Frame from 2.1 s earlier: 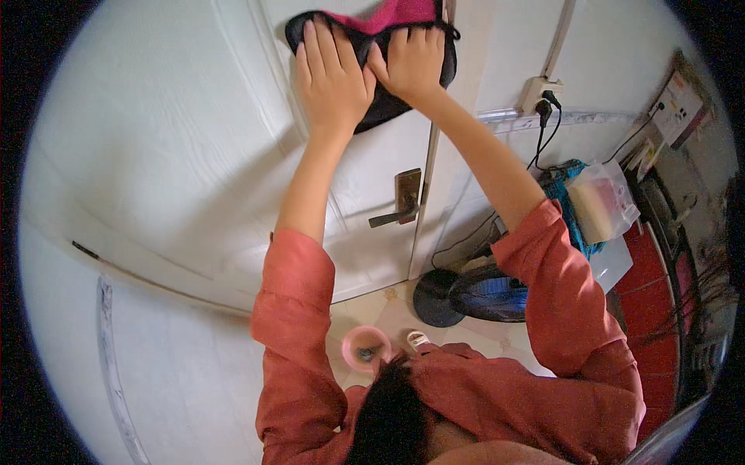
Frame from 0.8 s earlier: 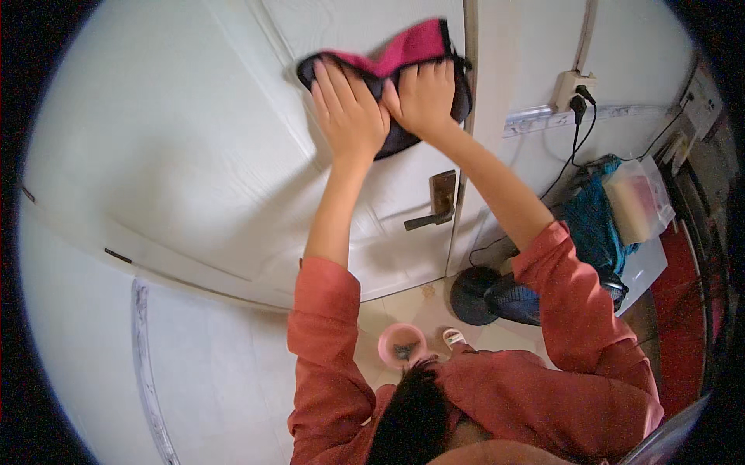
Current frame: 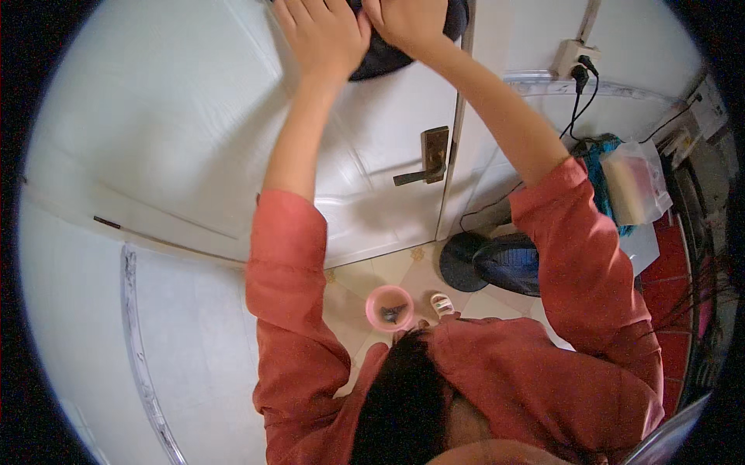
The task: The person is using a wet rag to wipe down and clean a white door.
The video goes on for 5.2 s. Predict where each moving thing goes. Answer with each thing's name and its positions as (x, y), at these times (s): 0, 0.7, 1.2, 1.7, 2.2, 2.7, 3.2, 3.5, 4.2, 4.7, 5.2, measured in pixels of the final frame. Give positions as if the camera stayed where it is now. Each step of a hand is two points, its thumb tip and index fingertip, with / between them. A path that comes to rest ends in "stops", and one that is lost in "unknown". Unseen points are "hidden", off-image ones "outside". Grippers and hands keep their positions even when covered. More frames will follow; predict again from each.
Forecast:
pink and black cleaning rag: (372, 29) (386, 145) (356, 100) (379, 147) (388, 163) (366, 99) (415, 232) (404, 242) (389, 177) (391, 174) (401, 189)
left hand: (355, 15)/outside (389, 162)/(372, 150) (372, 112)/(337, 107) (389, 160)/(376, 169) (399, 186)/(373, 180) (363, 167)/(326, 143) (401, 252)/(414, 250) (400, 259)/(402, 253) (384, 185)/(375, 175) (382, 185)/(374, 187) (390, 197)/(384, 194)
right hand: outside (393, 157)/(397, 151) (360, 98)/(357, 77) (369, 153)/(340, 146) (381, 171)/(355, 167) (387, 86)/(372, 60) (420, 233)/(422, 210) (422, 239)/(425, 224) (392, 182)/(404, 160) (391, 185)/(398, 169) (398, 201)/(410, 184)

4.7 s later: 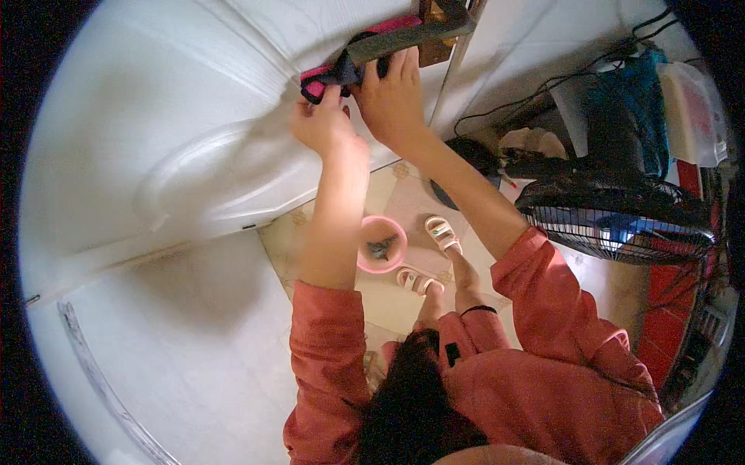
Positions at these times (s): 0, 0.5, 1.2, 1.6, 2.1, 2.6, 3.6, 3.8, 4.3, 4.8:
pink and black cleaning rag: (352, 62) (373, 89) (375, 98) (379, 108) (353, 89) (395, 122) (398, 124) (390, 116) (389, 113) (357, 102)
left hand: (336, 83)/(320, 90) (356, 103)/(345, 100) (353, 110)/(345, 107) (359, 121)/(355, 120) (351, 91)/(343, 88) (367, 134)/(366, 131) (372, 138)/(369, 139) (358, 130)/(353, 130) (356, 137)/(350, 140) (338, 119)/(333, 117)
right hand: (354, 82)/(365, 51) (371, 109)/(387, 79) (367, 116)/(395, 80) (372, 121)/(394, 93) (366, 76)/(417, 49) (378, 125)/(410, 105) (378, 128)/(407, 104) (368, 125)/(404, 99) (370, 128)/(386, 102) (353, 104)/(388, 75)

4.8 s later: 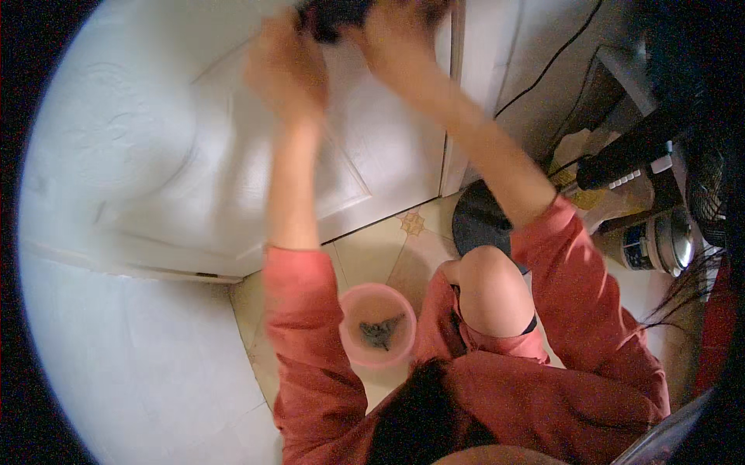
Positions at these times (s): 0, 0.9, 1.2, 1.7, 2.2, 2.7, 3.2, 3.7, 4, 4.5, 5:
pink and black cleaning rag: (347, 15) (410, 156) (415, 150) (409, 120) (421, 173) (422, 193) (418, 202) (428, 198) (426, 201) (420, 238) (422, 240)
left hand: (308, 28)/(301, 24) (379, 174)/(376, 171) (376, 161)/(375, 161) (376, 145)/(376, 146) (395, 191)/(394, 192) (403, 202)/(403, 204) (397, 213)/(398, 215) (406, 211)/(406, 211) (402, 212)/(403, 212) (403, 249)/(403, 249) (410, 260)/(405, 260)
right hand: (346, 36)/outside (401, 178)/(409, 151) (394, 167)/(409, 151) (407, 126)/(430, 96) (404, 191)/(423, 170) (414, 204)/(426, 191) (404, 214)/(418, 203) (410, 208)/(415, 195) (411, 214)/(418, 200) (412, 256)/(424, 237) (425, 254)/(436, 236)

